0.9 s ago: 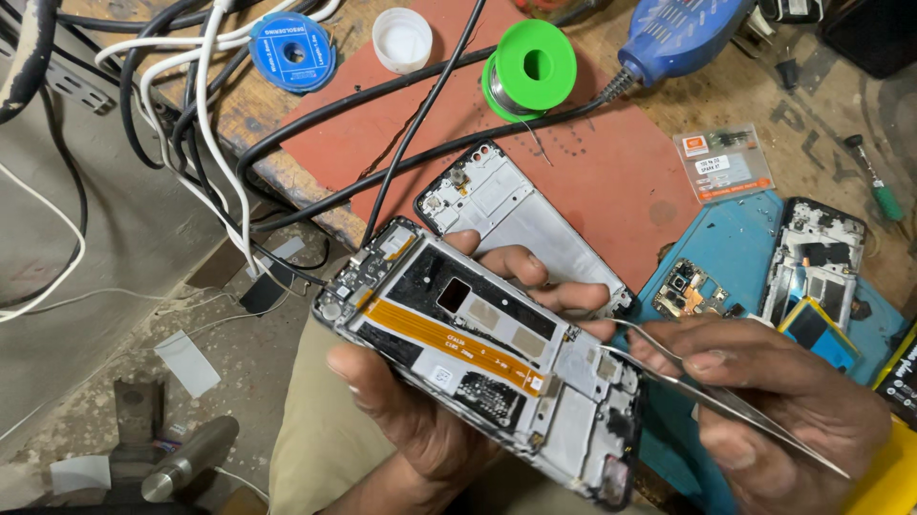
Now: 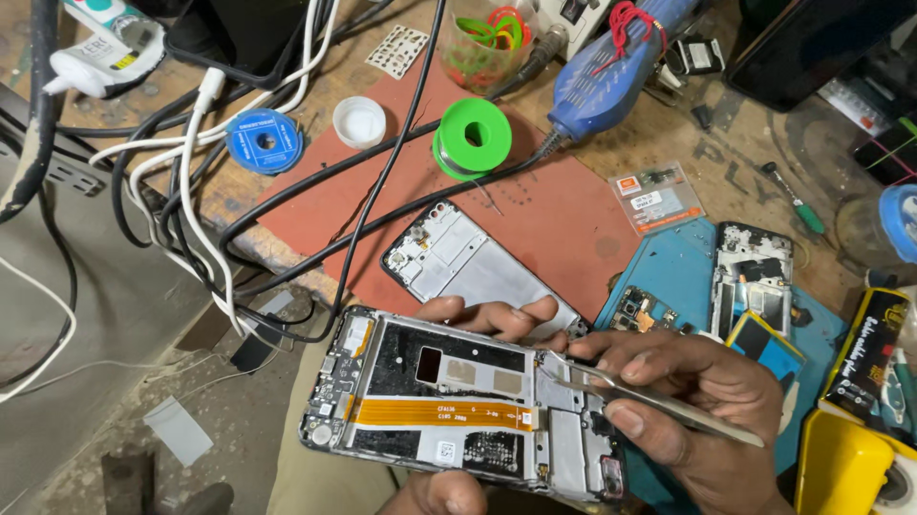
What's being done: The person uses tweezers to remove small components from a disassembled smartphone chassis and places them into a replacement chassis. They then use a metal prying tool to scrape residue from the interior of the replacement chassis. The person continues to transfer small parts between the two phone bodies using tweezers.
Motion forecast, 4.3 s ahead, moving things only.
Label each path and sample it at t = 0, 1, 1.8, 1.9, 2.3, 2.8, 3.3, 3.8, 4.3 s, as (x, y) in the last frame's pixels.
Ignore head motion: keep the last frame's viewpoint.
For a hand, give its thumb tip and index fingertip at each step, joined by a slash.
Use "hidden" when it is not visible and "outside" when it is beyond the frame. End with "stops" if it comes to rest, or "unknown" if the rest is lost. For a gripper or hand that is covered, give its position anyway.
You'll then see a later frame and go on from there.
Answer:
curved metal tweezers: (656, 405) (674, 409) (664, 421) (664, 421) (663, 425) (660, 422) (657, 428) (653, 429) (643, 430)
left hand: (453, 484)/(450, 292) (486, 496)/(467, 322) (482, 484)/(460, 323) (482, 484)/(460, 323) (474, 485)/(458, 322) (466, 478)/(461, 305) (458, 470)/(459, 305) stops
right hand: (624, 409)/(634, 376) (638, 411)/(645, 401) (633, 422)/(632, 398) (630, 420)/(629, 396) (639, 434)/(627, 400) (623, 435)/(615, 395) (639, 446)/(620, 406) (643, 452)/(620, 414) (638, 463)/(615, 422)

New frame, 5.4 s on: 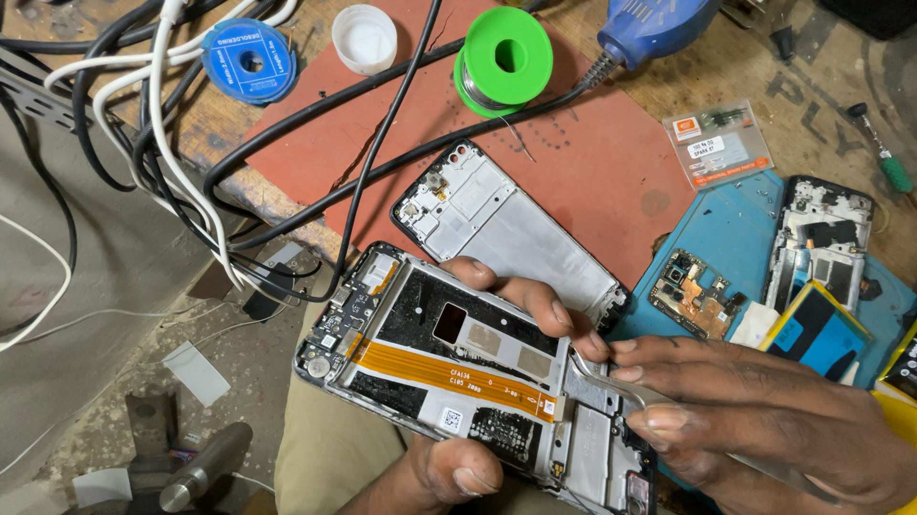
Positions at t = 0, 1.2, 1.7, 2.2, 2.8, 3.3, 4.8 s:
curved metal tweezers: (695, 423) (695, 428) (697, 427) (718, 440) (719, 436) (725, 429) (704, 453)
left hand: (482, 463)/(489, 269) (483, 463)/(489, 268) (482, 465)/(490, 271) (473, 458)/(490, 259) (478, 461)/(486, 264) (477, 452)/(479, 258) (432, 416)/(484, 249)
right hand: (682, 464)/(656, 413) (679, 467)/(649, 424) (676, 460)/(652, 421) (681, 443)/(670, 405) (722, 462)/(687, 397) (660, 428)/(660, 364) (693, 466)/(720, 438)

